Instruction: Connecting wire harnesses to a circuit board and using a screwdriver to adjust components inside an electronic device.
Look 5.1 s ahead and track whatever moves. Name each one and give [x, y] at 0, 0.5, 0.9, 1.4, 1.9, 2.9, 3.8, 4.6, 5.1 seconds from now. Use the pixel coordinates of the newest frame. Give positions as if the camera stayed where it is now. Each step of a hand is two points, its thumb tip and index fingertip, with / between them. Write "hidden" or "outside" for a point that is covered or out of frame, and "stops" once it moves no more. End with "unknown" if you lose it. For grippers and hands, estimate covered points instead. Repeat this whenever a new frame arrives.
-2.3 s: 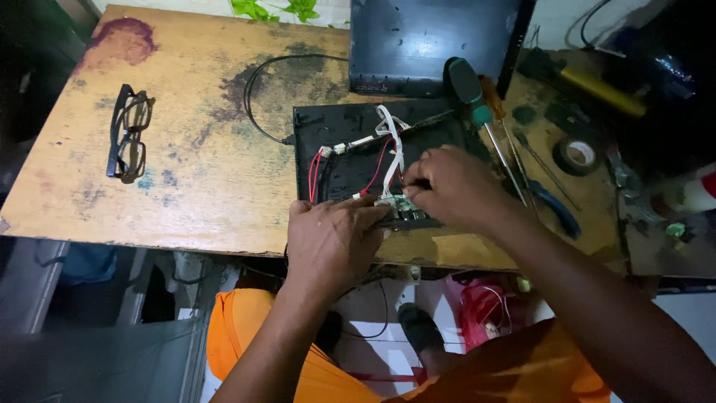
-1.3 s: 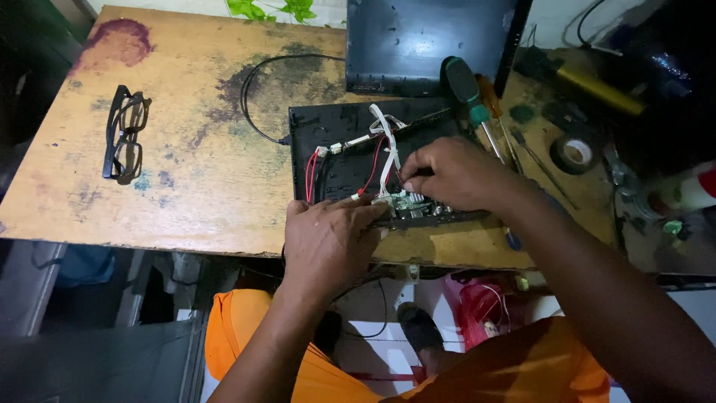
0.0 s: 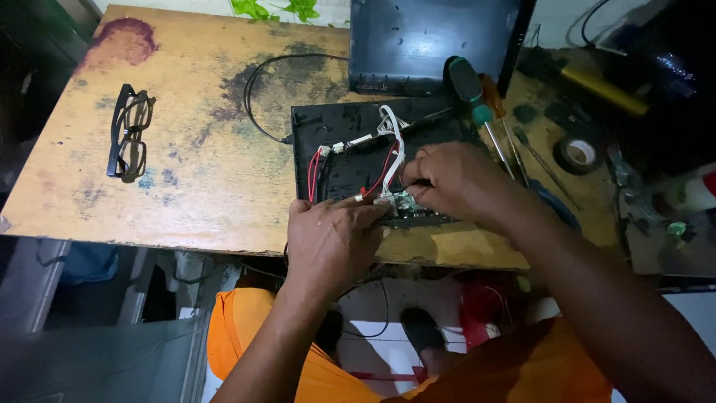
green and black screwdriver: [482, 114] [482, 114] [482, 114] [482, 114] [482, 114] [482, 114] [482, 114] [485, 107] [572, 112]
left hand: [380, 227]/[386, 209] [382, 225]/[390, 207] [382, 227]/[390, 207] [381, 228]/[386, 211] [384, 229]/[389, 211] [380, 232]/[390, 213] [382, 234]/[392, 221] [383, 233]/[396, 214] [383, 226]/[397, 201]
right hand: [409, 194]/[404, 188] [413, 190]/[407, 186] [412, 188]/[406, 190] [411, 191]/[409, 190] [410, 192]/[405, 190] [408, 195]/[406, 191] [447, 183]/[438, 169] [501, 162]/[501, 166] [452, 160]/[458, 156]

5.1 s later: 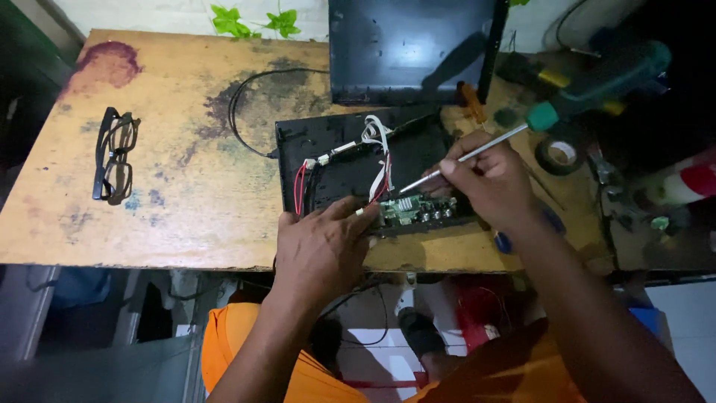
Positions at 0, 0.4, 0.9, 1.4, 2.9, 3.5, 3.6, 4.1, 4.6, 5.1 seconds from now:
green and black screwdriver: [543, 116] [508, 118] [499, 128] [514, 133] [503, 157] [504, 118] [505, 121] [515, 135] [508, 151] [502, 153]
left hand: [367, 236]/[381, 210] [365, 240]/[381, 208] [365, 240]/[383, 208] [367, 238]/[381, 211] [365, 244]/[382, 214] [367, 237]/[380, 213] [365, 237]/[380, 213] [364, 241]/[379, 212] [367, 241]/[380, 211] [364, 265]/[376, 226]
right hand: [432, 168]/[437, 163] [429, 169]/[431, 166] [420, 180]/[425, 179] [431, 174]/[433, 174] [419, 190]/[420, 188] [427, 168]/[430, 169] [427, 169]/[431, 171] [425, 175]/[429, 175] [422, 182]/[425, 183] [420, 188]/[420, 189]

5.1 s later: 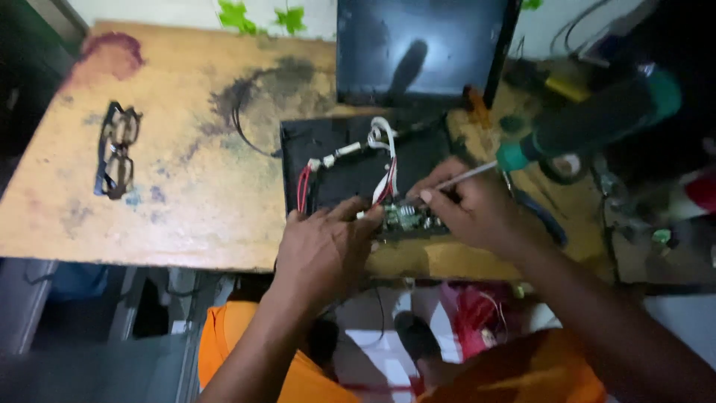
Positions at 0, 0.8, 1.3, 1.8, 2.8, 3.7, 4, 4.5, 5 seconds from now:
green and black screwdriver: [511, 157] [510, 163] [525, 151] [531, 146] [489, 151] [477, 144] [477, 146] [478, 157] [471, 155]
left hand: [367, 266]/[380, 226] [376, 244]/[383, 215] [371, 239]/[385, 215] [369, 239]/[373, 206] [364, 242]/[377, 208] stops
right hand: [426, 190]/[427, 191] [421, 193]/[424, 193] [428, 183]/[433, 185] [433, 181]/[437, 182] [408, 180]/[410, 185] [402, 184]/[408, 186] [401, 186]/[407, 187] stops

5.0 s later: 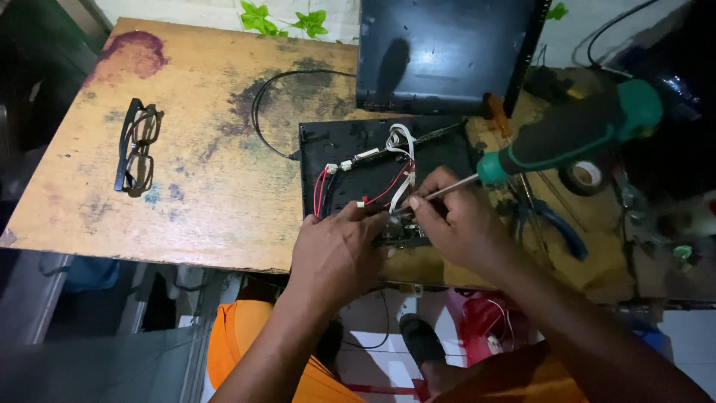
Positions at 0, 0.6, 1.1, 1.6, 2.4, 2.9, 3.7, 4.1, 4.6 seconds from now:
green and black screwdriver: [492, 169] [516, 148] [520, 147] [508, 151] [503, 155] [505, 152] [500, 178] [502, 186] [512, 115]
right hand: [418, 202]/[423, 203] [425, 186]/[428, 192] [431, 186]/[433, 192] [424, 189]/[428, 194] [421, 195]/[427, 196] [424, 191]/[428, 196] [418, 200]/[425, 201] [419, 203]/[422, 205] [508, 182]/[519, 197]

